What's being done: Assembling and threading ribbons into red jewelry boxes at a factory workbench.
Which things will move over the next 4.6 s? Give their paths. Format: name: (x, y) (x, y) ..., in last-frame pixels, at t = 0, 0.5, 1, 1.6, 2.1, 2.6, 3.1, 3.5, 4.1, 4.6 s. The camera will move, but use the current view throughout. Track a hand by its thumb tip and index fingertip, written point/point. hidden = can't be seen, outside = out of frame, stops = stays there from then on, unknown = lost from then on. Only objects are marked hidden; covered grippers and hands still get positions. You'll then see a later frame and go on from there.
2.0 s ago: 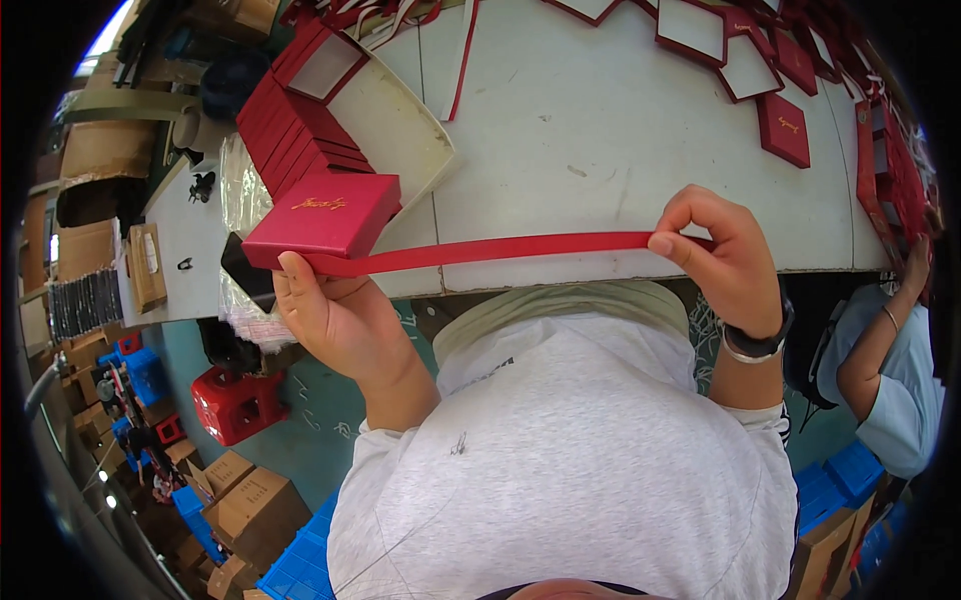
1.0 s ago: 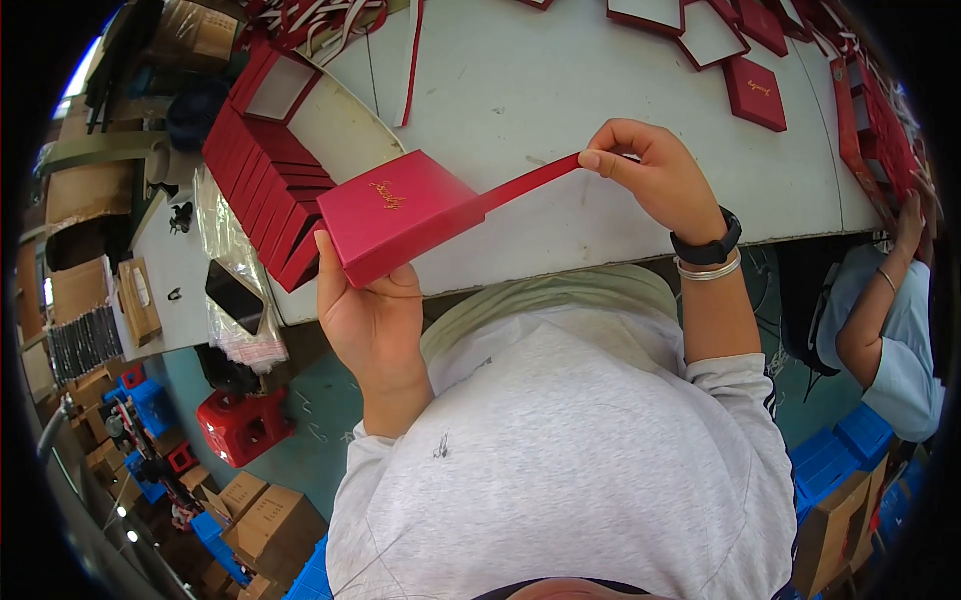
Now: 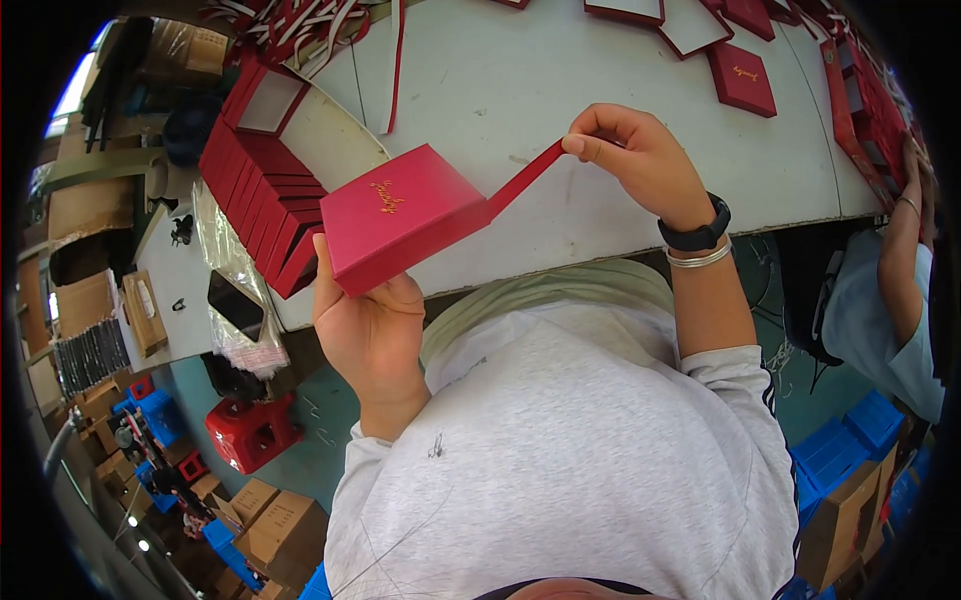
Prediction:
red jewelry box lid: (404, 216) (446, 228) (446, 236) (454, 214) (447, 227) (461, 297) (357, 252) (385, 252) (418, 270) (420, 267)
red ribbon strip: (486, 213) (526, 246) (522, 262) (532, 184) (542, 220) (576, 270) (482, 284) (486, 257) (494, 241) (501, 244)
left hand: (308, 249)/(329, 220) (356, 244)/(388, 219) (361, 243)/(397, 218) (369, 222)/(404, 190) (357, 251)/(391, 179) (417, 389)/(435, 181) (342, 322)/(304, 202) (335, 315)/(345, 196) (344, 336)/(388, 197) (339, 333)/(384, 200)
right hand: (567, 142)/(568, 149) (525, 143)/(518, 144) (523, 157)/(516, 159) (542, 164)/(550, 172) (552, 216)/(567, 214) (577, 285)/(592, 271) (573, 272)/(580, 253) (559, 201)/(563, 191) (518, 196)/(524, 189) (531, 193)/(537, 192)

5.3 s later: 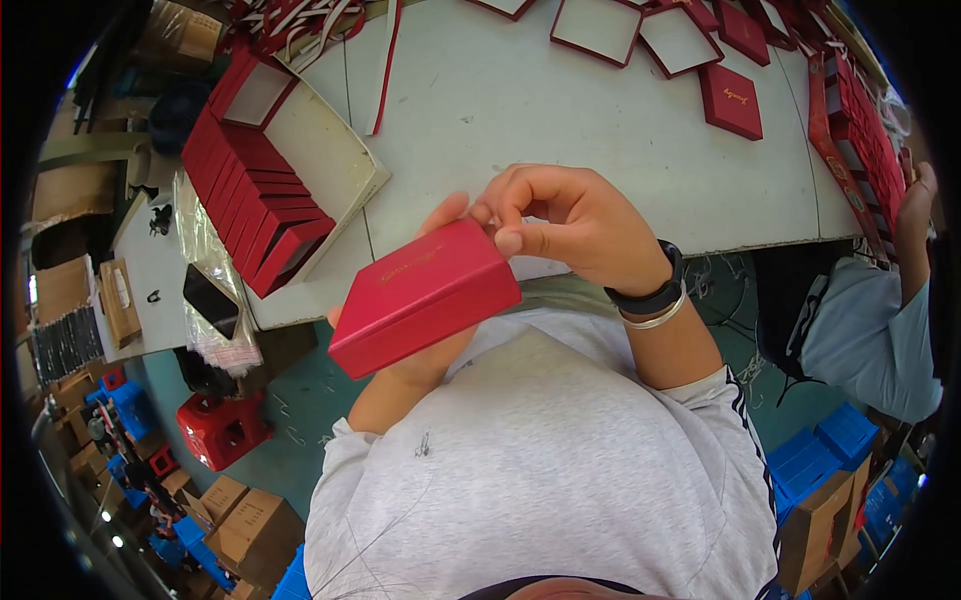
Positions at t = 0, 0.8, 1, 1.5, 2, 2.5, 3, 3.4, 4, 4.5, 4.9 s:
red jewelry box lid: (425, 294) (418, 249) (421, 234) (418, 229) (320, 266) (326, 241) (338, 228) (351, 226) (376, 225) (438, 266) (436, 242)
red ribbon strip: (494, 288) (484, 263) (488, 265) (512, 271) (455, 275) (419, 287) (405, 261) (408, 233) (450, 237) (510, 230) (528, 280)
left hand: (311, 308)/(445, 199) (352, 230)/(364, 190) (331, 246)/(366, 217) (407, 290)/(377, 199) (375, 350)/(236, 247) (324, 288)/(265, 230) (302, 259)/(299, 212) (294, 269)/(314, 206) (303, 275)/(336, 197) (429, 271)/(401, 246) (412, 254)/(402, 228)
right hand: (496, 246)/(505, 243) (499, 252)/(522, 248) (502, 250)/(527, 245) (489, 274)/(509, 261) (482, 284)/(485, 250) (501, 285)/(524, 276) (484, 253)/(510, 247) (490, 208)/(512, 205) (507, 206)/(500, 199) (580, 196)/(563, 205) (656, 270)/(655, 265)

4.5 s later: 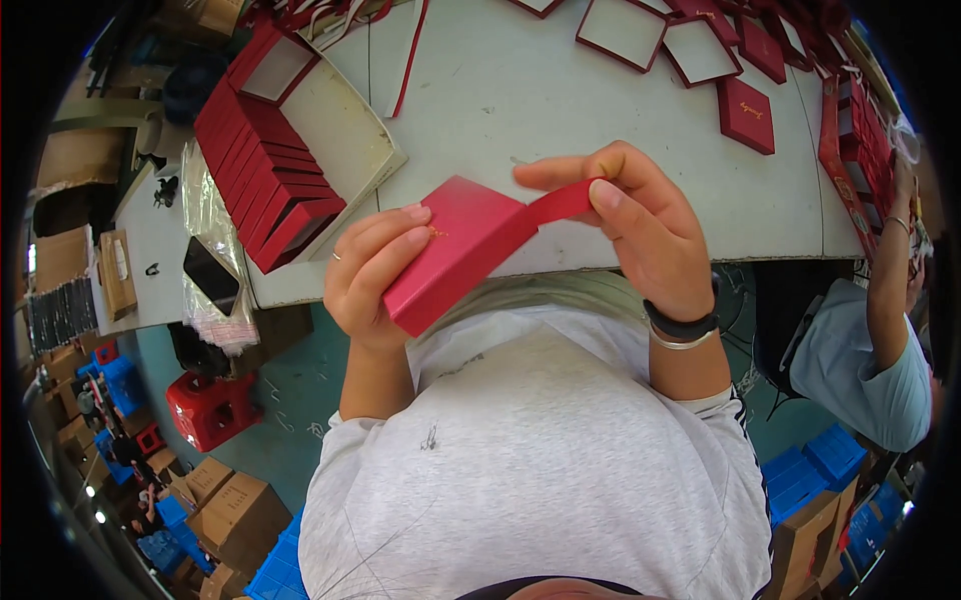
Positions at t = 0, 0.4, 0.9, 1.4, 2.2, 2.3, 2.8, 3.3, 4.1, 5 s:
red jewelry box lid: (455, 249) (451, 227) (460, 241) (474, 252) (469, 289) (469, 293) (460, 288) (501, 262) (396, 231) (201, 88)
red ribbon strip: (533, 216) (548, 267) (525, 219) (535, 206) (505, 293) (508, 297) (499, 290) (525, 282) hidden hidden
left hand: (445, 254)/(420, 225) (426, 237)/(420, 209) (427, 243)/(429, 222) (438, 261)/(433, 232) (452, 301)/(426, 273) (460, 310)/(425, 282) (469, 291)/(407, 304) (511, 285)/(458, 208) (380, 288)/(357, 238) (417, 246)/(413, 237)
right hand: (606, 188)/(588, 196) (680, 262)/(680, 257) (607, 149)/(604, 150) (580, 157)/(576, 161) (524, 233)/(531, 244) (526, 242)/(530, 249) (527, 345)/(468, 195) (504, 291)/(510, 199) (514, 297)/(488, 192) (304, 48)/(295, 34)

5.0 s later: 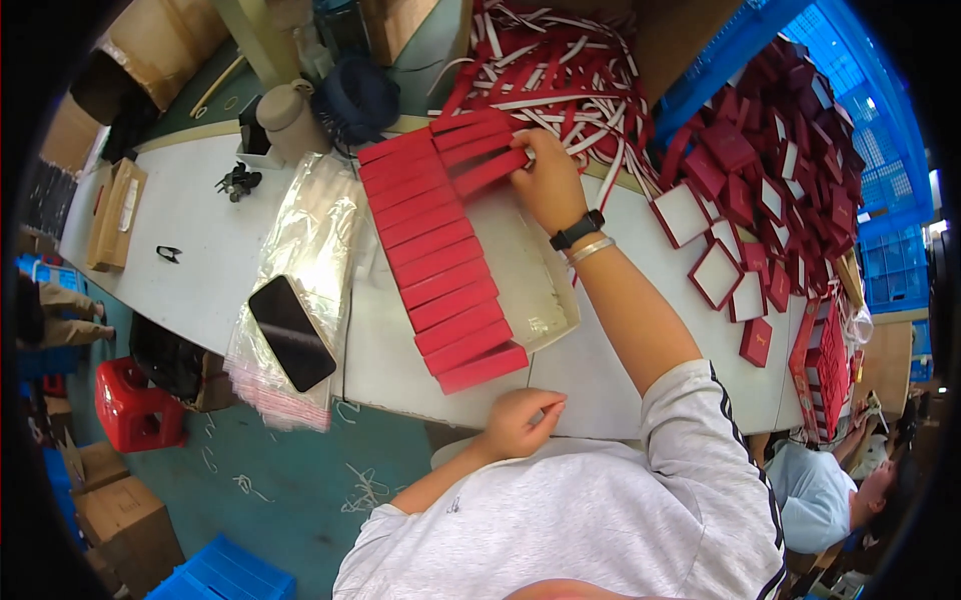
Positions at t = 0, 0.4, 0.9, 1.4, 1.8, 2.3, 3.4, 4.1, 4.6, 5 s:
red jewelry box lid: (680, 214) (680, 214) (680, 214) (680, 214) (680, 214) (667, 291) (595, 420) (632, 414) (622, 427) (624, 420)
red ribbon strip: (610, 180) (610, 180) (610, 180) (610, 180) (610, 180) (610, 180) (604, 219) (736, 385) (717, 402) (685, 418)
white ribbon backing paper: hidden hidden hidden hidden hidden hidden hidden (720, 373) (700, 390) (711, 399)
left hand: (555, 405)/(557, 398) (555, 413)/(559, 407) (443, 503)/(462, 485) (480, 186)/(447, 114) (457, 171)/(432, 112) (604, 256)/(589, 190) (583, 443)/(586, 415) (630, 429)/(631, 418) (619, 437)/(624, 432) (615, 425)/(620, 423)
right hand: (511, 170)/(509, 149) (504, 168)/(526, 137) (495, 173)/(508, 134) (488, 180)/(502, 142) (576, 206)/(591, 180) (707, 307)/(691, 290) (586, 263)/(576, 251) (657, 427)/(664, 420) (644, 445)/(656, 436) (746, 406)/(748, 401)

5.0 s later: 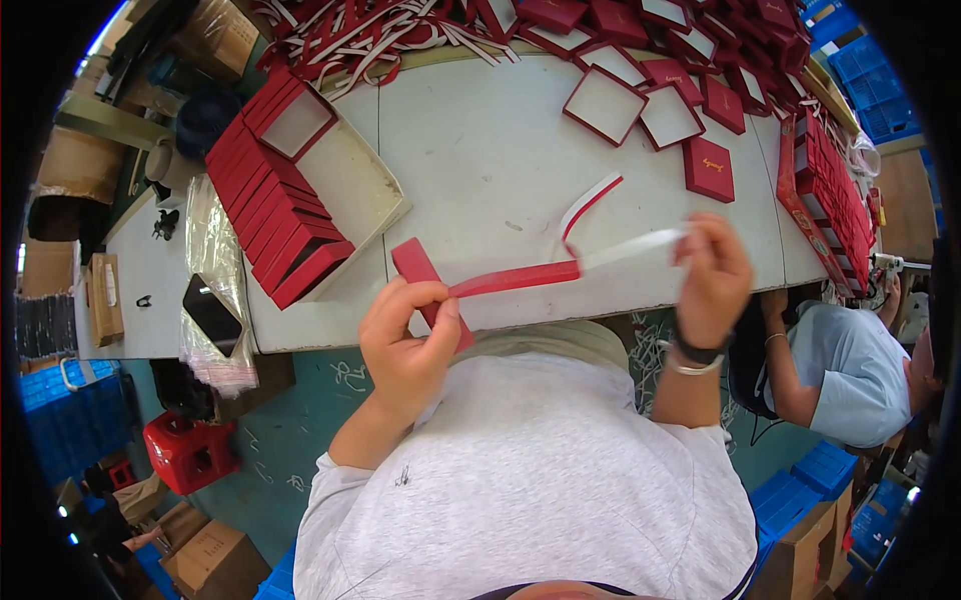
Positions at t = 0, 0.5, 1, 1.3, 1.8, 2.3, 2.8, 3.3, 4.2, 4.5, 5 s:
red jewelry box lid: (429, 291) (367, 217) (382, 243) (382, 243) (412, 253) (409, 257) (408, 260) (316, 251) (273, 272) (320, 272) (347, 264)
red ribbon strip: (548, 273) (426, 309) (435, 348) (435, 318) (455, 307) (456, 309) (453, 307) (422, 300) (399, 285) (410, 283) (432, 263)
left hand: (448, 303)/(443, 298) (346, 252)/(348, 246) (382, 358)/(378, 345) (374, 286)/(371, 248) (398, 292)/(398, 244) (395, 294)/(399, 249) (393, 306)/(393, 257) (333, 287)/(307, 278) (239, 333)/(229, 342) (265, 324)/(255, 335) (270, 306)/(264, 314)
right hand: (691, 248)/(693, 240) (680, 457)/(684, 465) (461, 373)/(445, 329) (468, 338)/(465, 342) (470, 312)/(473, 321) (472, 313)/(474, 316) (470, 313)/(474, 317) (445, 319)/(433, 295) (487, 238)/(499, 248) (483, 226)/(495, 236) (495, 224)/(503, 234)

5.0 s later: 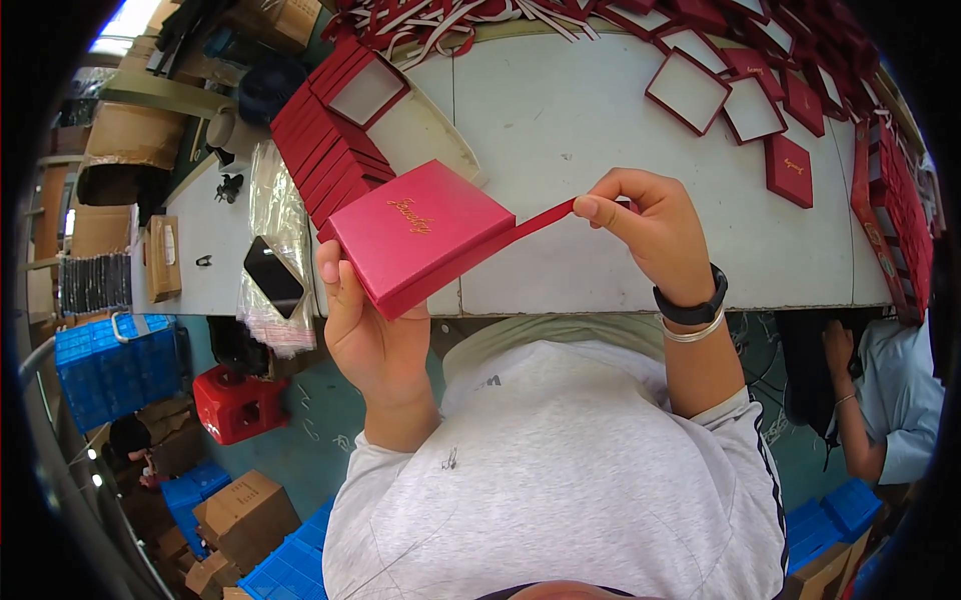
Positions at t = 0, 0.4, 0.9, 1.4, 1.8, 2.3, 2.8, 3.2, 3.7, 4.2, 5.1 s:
red jewelry box lid: (419, 234) (413, 226) (427, 234) (413, 232) (422, 239) (478, 267) (482, 247) (470, 244) (366, 351) (293, 337) (379, 244)
red ribbon strip: (508, 238) (502, 234) (515, 226) (501, 232) (509, 234) (554, 272) (562, 250) (596, 234) (524, 311) (482, 318) (497, 258)
left hand: (334, 272)/(327, 280) (332, 262)/(325, 273) (342, 262)/(335, 277) (335, 261)/(328, 278) (340, 263)/(331, 278) (394, 259)/(395, 250) (412, 289)/(407, 209) (539, 333)/(365, 226) (483, 358)/(304, 465) (378, 434)/(212, 390) (322, 304)/(315, 224)
right hand: (576, 204)/(584, 215) (583, 199)/(590, 210) (571, 202)/(577, 212) (580, 206)/(585, 215) (566, 206)/(572, 215) (559, 256)/(552, 255) (554, 272)/(563, 264) (543, 281)/(557, 272) (533, 335)/(503, 301) (574, 297)/(555, 248) (632, 216)/(635, 217)

